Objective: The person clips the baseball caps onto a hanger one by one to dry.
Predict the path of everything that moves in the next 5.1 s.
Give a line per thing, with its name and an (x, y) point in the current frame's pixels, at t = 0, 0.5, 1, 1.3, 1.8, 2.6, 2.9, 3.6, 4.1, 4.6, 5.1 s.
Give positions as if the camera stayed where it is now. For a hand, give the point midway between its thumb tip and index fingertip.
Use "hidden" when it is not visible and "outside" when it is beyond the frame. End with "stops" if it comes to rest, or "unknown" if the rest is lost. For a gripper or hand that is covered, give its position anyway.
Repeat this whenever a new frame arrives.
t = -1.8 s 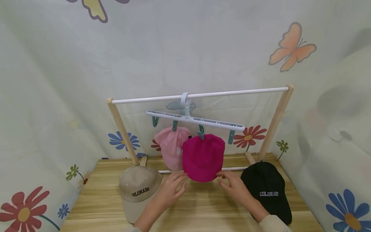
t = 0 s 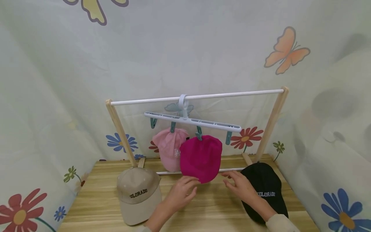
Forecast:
left hand: (201, 183) (206, 185) (212, 184) (216, 183) (220, 181) (228, 178) (227, 175) (229, 170) (235, 171) (238, 173) (243, 173)
right hand: (224, 176) (228, 173) (232, 171) (235, 170) (240, 167) (250, 163) (252, 162) (260, 162) (265, 162) stops

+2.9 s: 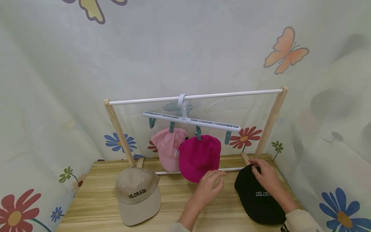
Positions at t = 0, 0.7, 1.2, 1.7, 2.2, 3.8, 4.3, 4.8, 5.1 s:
black Colorado baseball cap: (259, 194) (259, 194) (259, 194) (259, 194) (259, 194) (254, 184) (254, 183) (254, 186) (254, 188)
left hand: (226, 175) (228, 170) (234, 170) (238, 173) (242, 173) unknown
right hand: (251, 162) (259, 162) (264, 162) (265, 162) (265, 161) (260, 161) (260, 162) stops

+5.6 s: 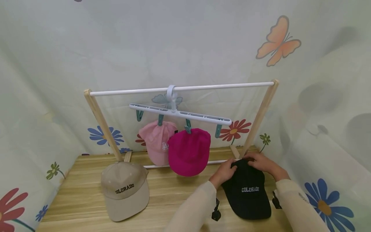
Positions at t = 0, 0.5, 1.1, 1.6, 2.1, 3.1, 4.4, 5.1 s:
black Colorado baseball cap: (247, 188) (247, 190) (242, 191) (240, 192) (240, 191) (242, 192) stops
right hand: (246, 159) (246, 161) (247, 165) (246, 166) (244, 164) (244, 164) (244, 166) (244, 168)

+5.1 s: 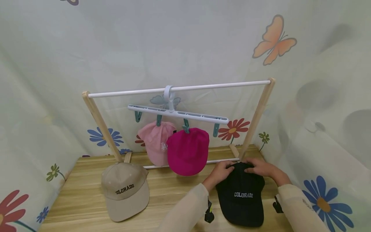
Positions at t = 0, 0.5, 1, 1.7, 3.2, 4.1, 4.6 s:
black Colorado baseball cap: (241, 193) (241, 193) (240, 193) (238, 193) (232, 190) (228, 191) (226, 190)
left hand: (237, 165) (237, 164) (236, 164) (235, 163) (230, 160) (228, 160) (226, 160)
right hand: (243, 167) (243, 166) (242, 166) (242, 166) (238, 163) (237, 164) (234, 163)

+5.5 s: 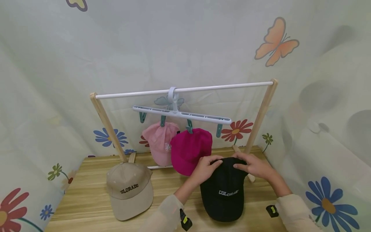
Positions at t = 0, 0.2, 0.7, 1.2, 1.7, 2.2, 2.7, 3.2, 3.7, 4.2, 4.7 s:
black Colorado baseball cap: (224, 189) (222, 189) (219, 187) (219, 187) (219, 184) (219, 181) (217, 179) (216, 179) (216, 177) (219, 175) (220, 174)
left hand: (225, 158) (224, 157) (221, 156) (222, 156) (221, 156) (221, 155) (219, 154) (218, 154) (219, 150) (217, 140) (217, 128)
right hand: (233, 162) (232, 162) (229, 161) (227, 162) (227, 160) (226, 158) (224, 157) (223, 156) (224, 154) (225, 154) (226, 152)

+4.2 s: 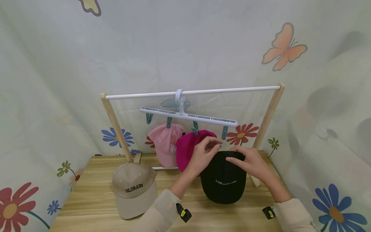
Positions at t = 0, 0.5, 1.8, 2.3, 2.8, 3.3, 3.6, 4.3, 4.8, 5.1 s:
black Colorado baseball cap: (223, 177) (225, 176) (229, 174) (230, 173) (230, 172) (230, 171) stops
left hand: (222, 143) (222, 131) (234, 123) (234, 125) (233, 126) (232, 127) (232, 128) (230, 130) stops
right hand: (229, 156) (231, 155) (235, 152) (236, 152) (235, 150) (235, 149) (234, 149) (233, 149) stops

